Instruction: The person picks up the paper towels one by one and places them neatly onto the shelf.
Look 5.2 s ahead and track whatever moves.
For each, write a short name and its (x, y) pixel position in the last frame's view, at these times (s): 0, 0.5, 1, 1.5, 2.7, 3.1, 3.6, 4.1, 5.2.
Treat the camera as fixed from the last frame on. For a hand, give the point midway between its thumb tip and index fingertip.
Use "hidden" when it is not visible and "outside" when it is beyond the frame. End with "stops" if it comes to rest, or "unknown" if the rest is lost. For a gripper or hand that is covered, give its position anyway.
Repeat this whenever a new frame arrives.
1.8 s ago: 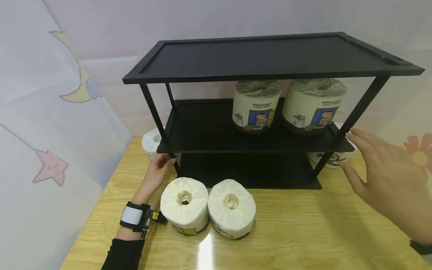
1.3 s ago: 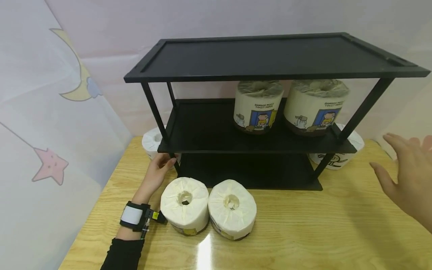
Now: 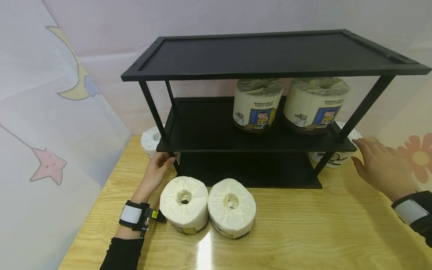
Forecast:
white-wrapped toilet paper roll with black cartoon: (336, 151) (336, 151) (336, 151) (335, 149) (339, 152) (352, 156) (364, 162) (378, 168) hidden
right hand: (363, 152) (348, 154) (342, 150) (339, 150) (345, 157) (355, 164) (368, 173) (386, 182) unknown

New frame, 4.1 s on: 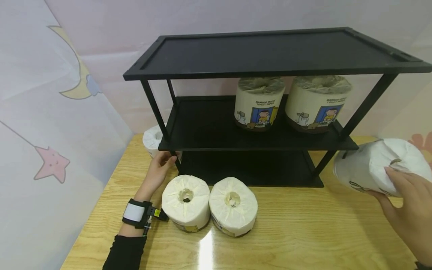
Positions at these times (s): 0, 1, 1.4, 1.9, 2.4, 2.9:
white-wrapped toilet paper roll with black cartoon: (381, 167) hidden hidden hidden hidden (306, 148)

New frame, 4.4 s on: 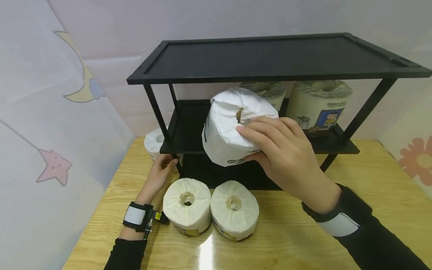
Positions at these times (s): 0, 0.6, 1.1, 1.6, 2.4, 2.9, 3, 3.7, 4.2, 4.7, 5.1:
white-wrapped toilet paper roll with black cartoon: (238, 127) (228, 124) (218, 127) (214, 127) (213, 126) (212, 124) (211, 123) (208, 118) (207, 114) (205, 112) (204, 112)
right hand: (247, 142) (236, 135) (225, 137) (222, 135) (225, 128) (221, 126) (221, 126) (215, 121) (212, 118) (209, 115) (207, 114)

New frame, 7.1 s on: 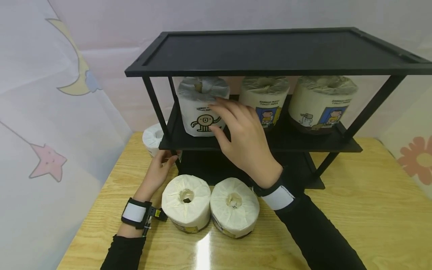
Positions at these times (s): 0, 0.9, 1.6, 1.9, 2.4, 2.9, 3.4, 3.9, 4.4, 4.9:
right hand: (214, 117) (240, 132) (279, 139) (292, 142) (316, 142) (336, 135) (358, 129) (377, 130) (379, 132) (367, 141)

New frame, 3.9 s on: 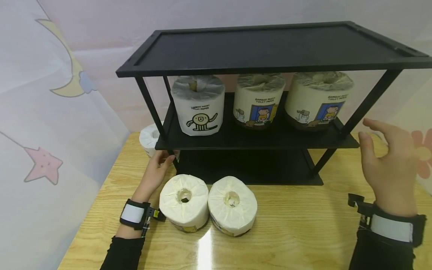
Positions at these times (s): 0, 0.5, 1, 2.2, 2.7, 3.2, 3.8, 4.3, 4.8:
left hand: (177, 152) (177, 152) (177, 153) (177, 154) (177, 153) (178, 153) (168, 156) (158, 158) (174, 173)
right hand: (373, 125) (376, 127) (365, 137) (338, 143) (332, 142) (332, 148) (333, 148) stops

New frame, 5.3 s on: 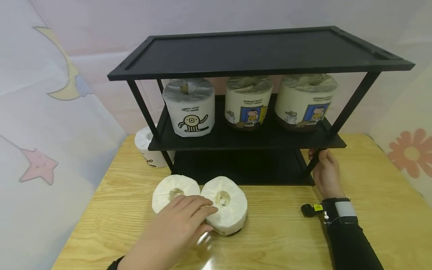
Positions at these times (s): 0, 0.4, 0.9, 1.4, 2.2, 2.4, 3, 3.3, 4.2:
cream-wrapped toilet paper roll: (223, 205) (224, 206) (226, 207) (233, 210) (250, 217) (257, 219) (273, 201) (278, 198) (284, 179)
left hand: (217, 220) (228, 221) (227, 214) (237, 213) (251, 223) (255, 222) (276, 207) (281, 204) (288, 178)

